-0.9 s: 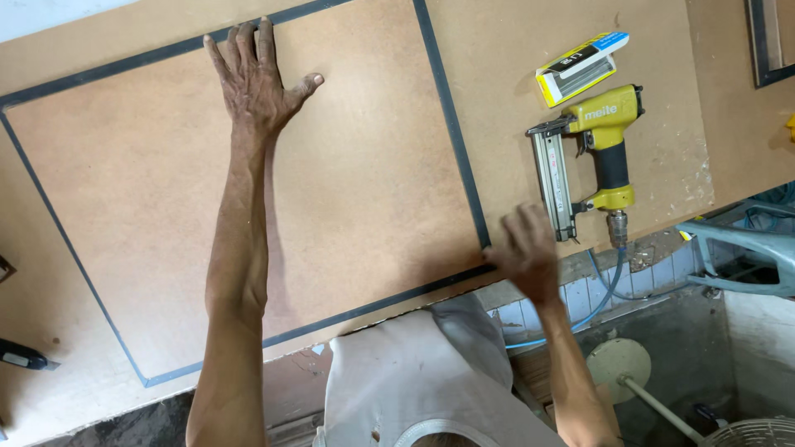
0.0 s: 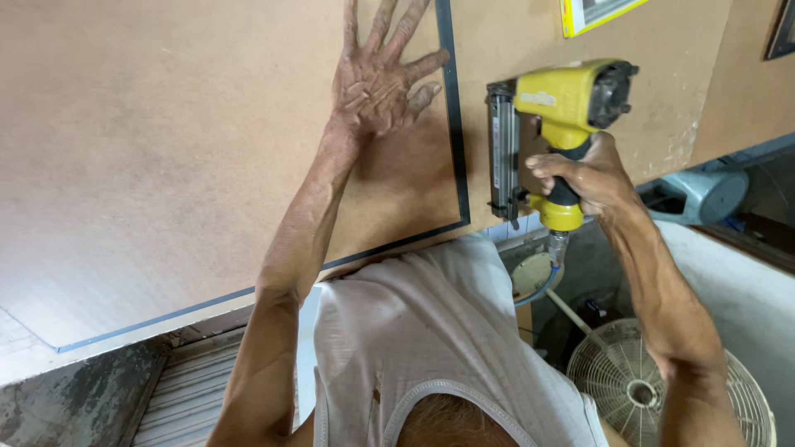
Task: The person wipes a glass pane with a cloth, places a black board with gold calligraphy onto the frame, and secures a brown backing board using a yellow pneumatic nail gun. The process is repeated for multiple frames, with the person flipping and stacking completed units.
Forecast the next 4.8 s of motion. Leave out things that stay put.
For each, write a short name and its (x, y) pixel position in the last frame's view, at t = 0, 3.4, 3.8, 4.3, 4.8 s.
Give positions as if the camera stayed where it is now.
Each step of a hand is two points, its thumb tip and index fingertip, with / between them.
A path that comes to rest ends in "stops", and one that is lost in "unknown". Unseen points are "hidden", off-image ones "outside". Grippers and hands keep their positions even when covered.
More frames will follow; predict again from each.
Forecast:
yellow pneumatic nail gun: (556, 134) (536, 15) outside outside (585, 172)
blue air hose: (540, 289) (621, 160) (645, 134) (654, 143) (585, 327)
right hand: (538, 169)/(539, 140) (563, 61)/(564, 10) (567, 16)/outside (587, 43)/(584, 6) (578, 196)/(574, 170)

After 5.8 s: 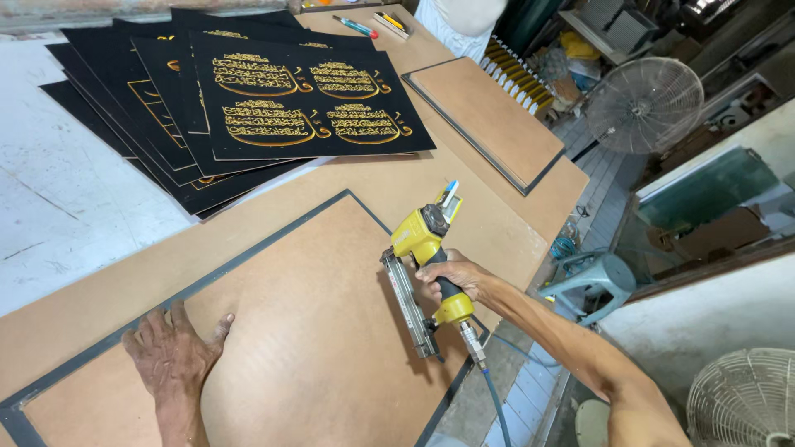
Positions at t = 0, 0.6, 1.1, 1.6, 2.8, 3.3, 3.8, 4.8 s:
yellow pneumatic nail gun: (429, 267) (393, 214) (388, 210) (380, 209) (315, 247) (291, 276) (192, 306) (179, 315)
blue air hose: (497, 404) (461, 341) (453, 331) (456, 322) (403, 349) (391, 405) (319, 440) outside
left hand: (230, 318)/(174, 302) (236, 328)/(178, 326) (236, 336)/(183, 333) (244, 332)/(186, 330) (250, 316)/(198, 316) (218, 343)/(157, 322) (201, 361)/(137, 338) (202, 358)/(139, 337)
right hand: (422, 277)/(421, 270) (394, 227)/(383, 221) (391, 223)/(378, 215) (384, 225)/(373, 217) (327, 268)/(312, 258) (304, 297)/(287, 285) (207, 329)/(191, 319) (197, 339)/(179, 327)

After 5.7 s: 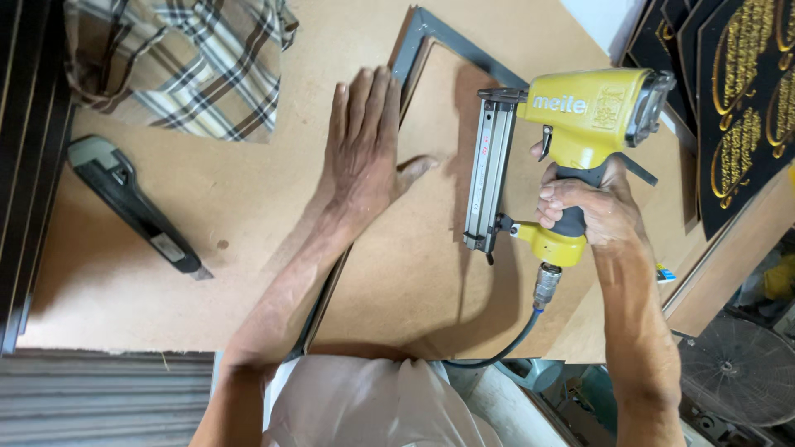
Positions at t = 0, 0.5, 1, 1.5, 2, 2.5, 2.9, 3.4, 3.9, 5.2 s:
yellow pneumatic nail gun: (565, 151) (515, 143) (510, 144) (471, 233) (459, 233) (457, 285) (423, 315) (414, 316) (465, 346) (442, 361)
blue air hose: (512, 344) (507, 341) (512, 346) (469, 387) (470, 391) hidden hidden hidden hidden hidden
left hand: (440, 169)/(402, 82) (410, 196)/(390, 137) (414, 195)/(391, 134) (386, 261)/(366, 210) (387, 255)/(368, 206) (373, 286)/(351, 240) (351, 316)/(331, 285) (350, 309)/(332, 279) (354, 334)/(322, 276) (370, 308)/(400, 289)
right hand: (550, 197)/(539, 156) (502, 193)/(492, 152) (495, 200)/(489, 161) (461, 282)/(455, 238) (451, 281)/(445, 239) (445, 330)/(439, 284) (419, 359)/(409, 315) (407, 357)/(401, 320) (448, 383)/(448, 340) (427, 399)/(433, 392)

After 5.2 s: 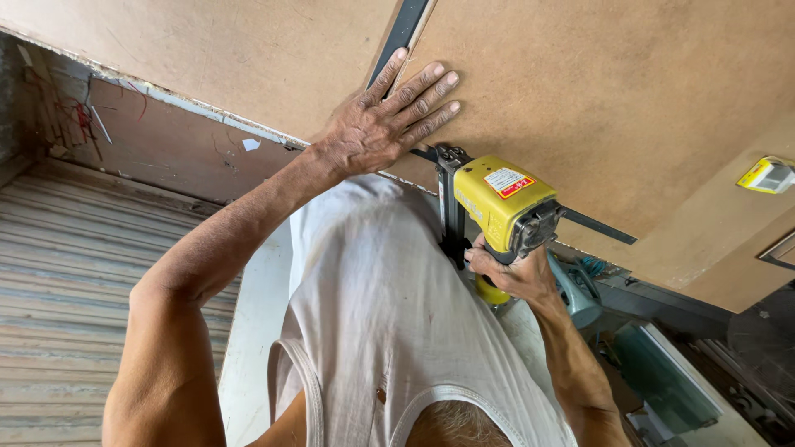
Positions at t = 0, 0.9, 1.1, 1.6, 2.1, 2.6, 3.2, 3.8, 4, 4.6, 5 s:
yellow pneumatic nail gun: (497, 214) (517, 234) (539, 260) (536, 266) (572, 265) (573, 265) (639, 286) (641, 281) (645, 283) (692, 225) (699, 233)
black frame with brown backing board: (584, 81) (584, 81) (584, 81) (584, 81) (584, 81) (584, 81) (584, 81) (584, 81) (584, 81) (584, 81) (674, 76)
blue air hose: hidden hidden (480, 349) (468, 348) (484, 351) (502, 358) (523, 366) (534, 367) (532, 370) (548, 286) (548, 286)
left hand: (418, 130)/(460, 102) (411, 122)/(458, 99) (437, 135)/(477, 103) (516, 205)/(586, 146) (503, 198)/(582, 144) (498, 194)/(582, 143) (562, 218)/(635, 182) (566, 222)/(634, 185) (567, 223)/(634, 185) (544, 53)/outside outside
right hand: (471, 253)/(479, 247) (485, 272)/(494, 238) (505, 287)/(515, 261) (513, 291)/(519, 285) (539, 291)/(547, 267) (540, 291)/(551, 266) (606, 309)/(614, 284) (609, 304)/(615, 279) (611, 305)/(618, 280) (670, 225)/(690, 220) (691, 123)/(687, 130)

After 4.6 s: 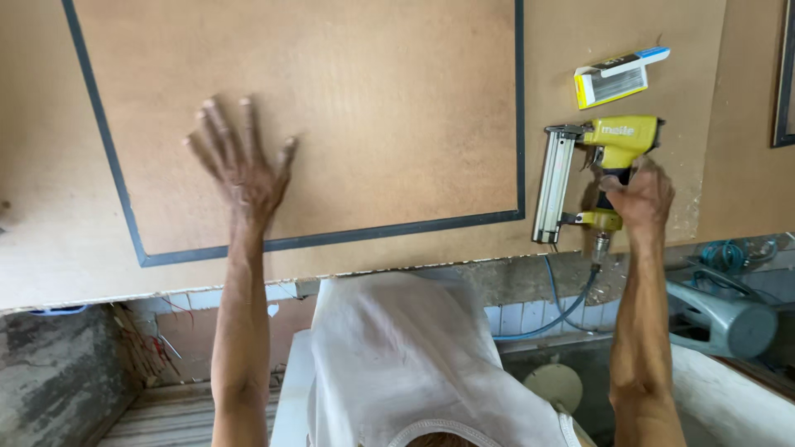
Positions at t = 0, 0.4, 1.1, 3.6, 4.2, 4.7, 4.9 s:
yellow pneumatic nail gun: (602, 164) (585, 152) stops
black frame with brown backing board: (311, 99) (304, 91) (446, 242) hidden hidden hidden hidden
blue air hose: (565, 314) (565, 314) (565, 314) (565, 314) (485, 387) (377, 312) (377, 312)
left hand: (295, 139)/(243, 100) (140, 76)/(52, 71) (284, 73)/(266, 68) (596, 264)/(592, 244) (485, 301)/(493, 298) (367, 252)/(369, 246) (240, 200)/(229, 188)
right hand: (599, 176)/(618, 159) (487, 93)/(514, 96) (550, 412)/(577, 377) unknown

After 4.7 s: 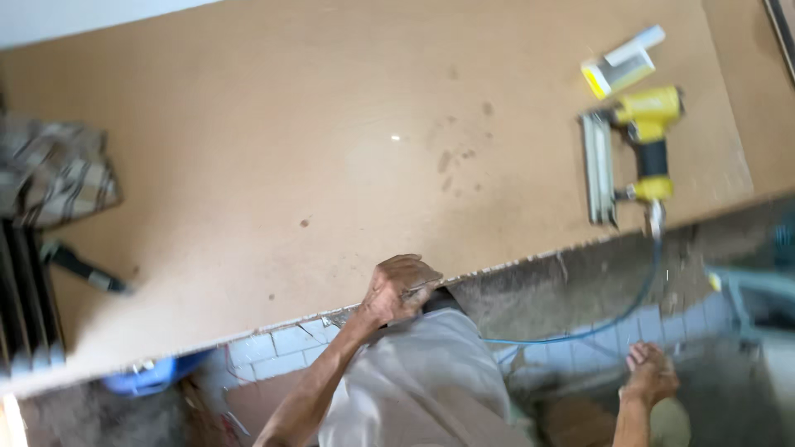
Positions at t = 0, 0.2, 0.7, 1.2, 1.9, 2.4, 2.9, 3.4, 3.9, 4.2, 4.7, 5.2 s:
black frame with glass pane and white inner border: hidden outside outside outside (280, 117) (362, 135) (329, 139) stops
plaid cloth: (52, 171) (52, 171) (52, 171) (52, 171) (52, 171) (52, 171) (138, 148) (438, 146) (378, 113) (316, 202) (435, 206) (456, 148)
left hand: (431, 282)/(433, 275) (308, 254)/(298, 244) outside outside (141, 273)/(135, 242) (219, 223)/(206, 199) (174, 167)/(174, 158) (201, 171)/(168, 155) (194, 167)/(173, 154) (196, 170)/(176, 152) (184, 170)/(168, 147) (180, 175)/(163, 152)
right hand: (650, 342)/(644, 337) (606, 119)/(603, 112) outside outside (421, 222)/(442, 160) (432, 236)/(453, 200) (406, 241)/(415, 199) (429, 159)/(430, 140) (370, 153)/(373, 110) (319, 242)/(321, 195) (386, 237)/(419, 205) (423, 199)/(443, 153)

